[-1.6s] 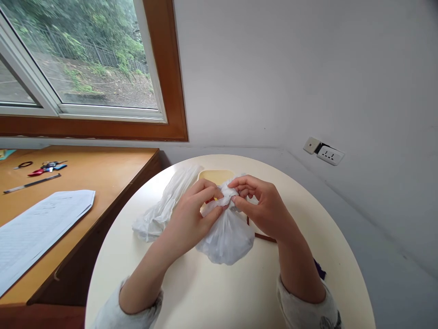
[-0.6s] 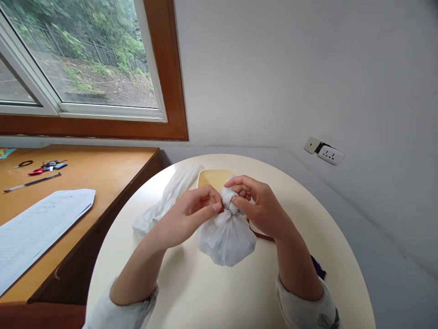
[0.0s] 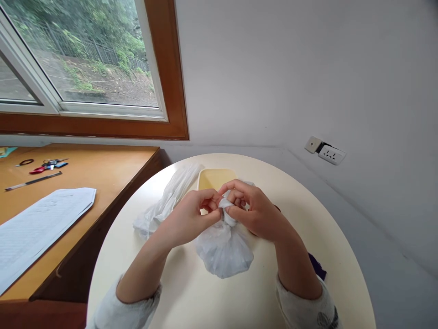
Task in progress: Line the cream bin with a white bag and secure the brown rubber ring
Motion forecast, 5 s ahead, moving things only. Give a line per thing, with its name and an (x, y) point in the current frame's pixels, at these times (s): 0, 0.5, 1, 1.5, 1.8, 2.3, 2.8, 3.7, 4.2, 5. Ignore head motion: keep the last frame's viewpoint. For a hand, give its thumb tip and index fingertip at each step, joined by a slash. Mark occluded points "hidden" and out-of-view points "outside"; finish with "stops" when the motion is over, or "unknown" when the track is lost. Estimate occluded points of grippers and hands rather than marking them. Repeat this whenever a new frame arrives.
white plastic bag with crumpled paper: (225, 239) (219, 230) (218, 229) (219, 224) (219, 222) (215, 225) (218, 224) (216, 220) (206, 218) (211, 220)
left hand: (221, 211)/(223, 215) (221, 198)/(220, 203) (221, 196)/(219, 199) (212, 190)/(212, 191) (212, 188)/(208, 190) (211, 191)/(205, 192) (210, 188)/(205, 189) (207, 188)/(200, 186) (206, 183)/(198, 182) (208, 183)/(199, 184)
right hand: (230, 209)/(220, 199) (229, 197)/(233, 201) (225, 205)/(228, 204) (236, 208)/(233, 213) (237, 200)/(229, 199) (220, 206)/(223, 204) (231, 207)/(234, 210) (233, 196)/(228, 201) (222, 211)/(224, 193) (228, 203)/(222, 190)

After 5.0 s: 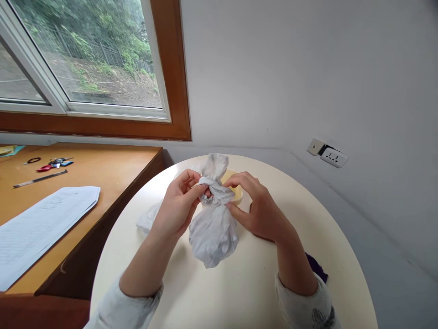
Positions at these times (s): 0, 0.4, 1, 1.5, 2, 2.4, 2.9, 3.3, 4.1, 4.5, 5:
white plastic bag with crumpled paper: (214, 219) (216, 222) (220, 222) (207, 221) (211, 218) (212, 219) (216, 222) (213, 220) (214, 202) (220, 212) (200, 183)
left hand: (211, 183)/(202, 183) (212, 186)/(205, 186) (208, 181)/(200, 182) (206, 182)/(200, 183) (209, 184)/(210, 186) (205, 183)/(202, 185) (207, 182)/(204, 184) (204, 184)/(203, 185) (206, 200)/(210, 197) (214, 229)/(213, 232) (166, 197)/(164, 200)
right hand: (230, 203)/(225, 190) (228, 200)/(225, 204) (238, 191)/(237, 193) (220, 206)/(223, 195) (228, 196)/(224, 198) (237, 192)/(230, 197) (227, 204)/(220, 193) (244, 199)/(233, 201) (265, 173)/(266, 172) (291, 169)/(295, 165) (293, 168)/(298, 163)

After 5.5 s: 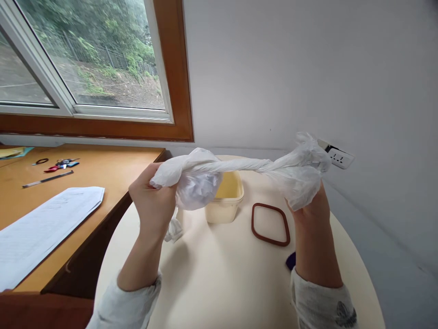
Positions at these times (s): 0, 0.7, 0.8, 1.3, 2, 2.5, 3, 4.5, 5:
white plastic bag with crumpled paper: (212, 170) (234, 162) (233, 162) (266, 170) (271, 187) (240, 185) (237, 202) (232, 188) (230, 227)
left hand: (180, 175)/(177, 168) (216, 151)/(213, 148) (219, 153)/(216, 152) (227, 179)/(223, 177) (260, 186)/(255, 183) (191, 177)/(190, 174) (183, 194)/(182, 196) (146, 171)/(158, 163) (174, 221)/(192, 207)
right hand: (294, 171)/(298, 159) (303, 168)/(308, 159) (300, 169)/(304, 161) (301, 165)/(301, 156) (270, 180)/(268, 170) (297, 167)/(291, 164) (297, 169)/(292, 168) (310, 166)/(299, 160) (285, 177)/(282, 162)

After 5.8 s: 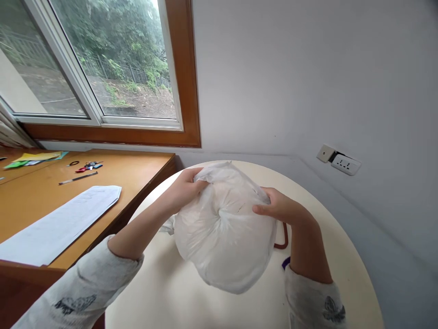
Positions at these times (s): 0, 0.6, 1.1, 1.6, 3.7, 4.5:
white plastic bag with crumpled paper: (224, 228) (233, 228) (237, 231) (227, 205) (213, 197) (217, 214)
left hand: (213, 181)/(219, 181) (202, 191)/(208, 181) (199, 204)/(203, 201) (195, 172)/(198, 171) (172, 174)/(173, 178) (205, 202)/(205, 177)
right hand: (250, 210)/(243, 197) (268, 176)/(261, 177) (257, 183)/(252, 190) (255, 198)/(250, 196) (267, 162)/(265, 168) (247, 165)/(245, 149)

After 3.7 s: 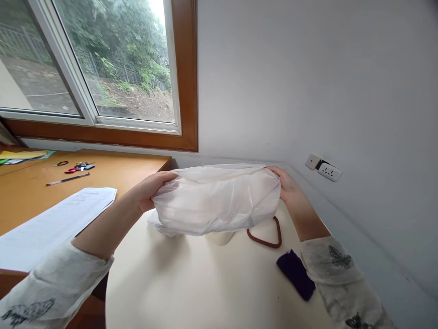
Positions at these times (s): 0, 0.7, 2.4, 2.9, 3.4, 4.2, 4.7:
white plastic bag with crumpled paper: (218, 198) (220, 215) (212, 185) (216, 204) (225, 219) (223, 186) (216, 199)
left hand: (181, 177)/(182, 180) (213, 202)/(211, 181) (181, 166)/(184, 166) (195, 189)/(198, 188) (207, 182)/(208, 181) (185, 162)/(186, 161) (183, 189)/(185, 187)
right hand: (265, 168)/(264, 173) (248, 170)/(246, 156) (255, 171)/(261, 180) (246, 181)/(250, 189) (247, 198)/(252, 210) (269, 167)/(268, 173) (269, 189)/(275, 196)

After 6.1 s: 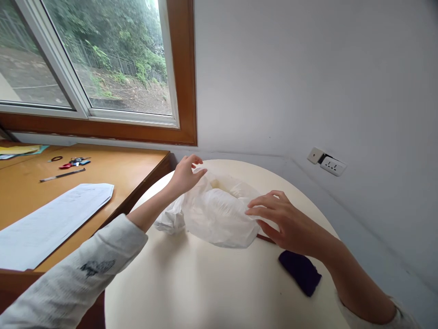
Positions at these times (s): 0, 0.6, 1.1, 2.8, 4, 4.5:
white plastic bag with crumpled paper: (220, 210) (227, 223) (225, 217) (220, 230) (225, 237) (227, 238)
cream plastic bin: (222, 203) (222, 203) (222, 203) (223, 216) (230, 225) (230, 227)
left hand: (208, 169)/(204, 167) (209, 223)/(216, 228) (196, 210)/(198, 209) (203, 220)/(198, 226) unknown
right hand: (264, 219)/(249, 218) (222, 201)/(215, 204) (240, 183)/(235, 178) (249, 187)/(240, 192) (252, 214)/(247, 207) (258, 222)/(255, 221)

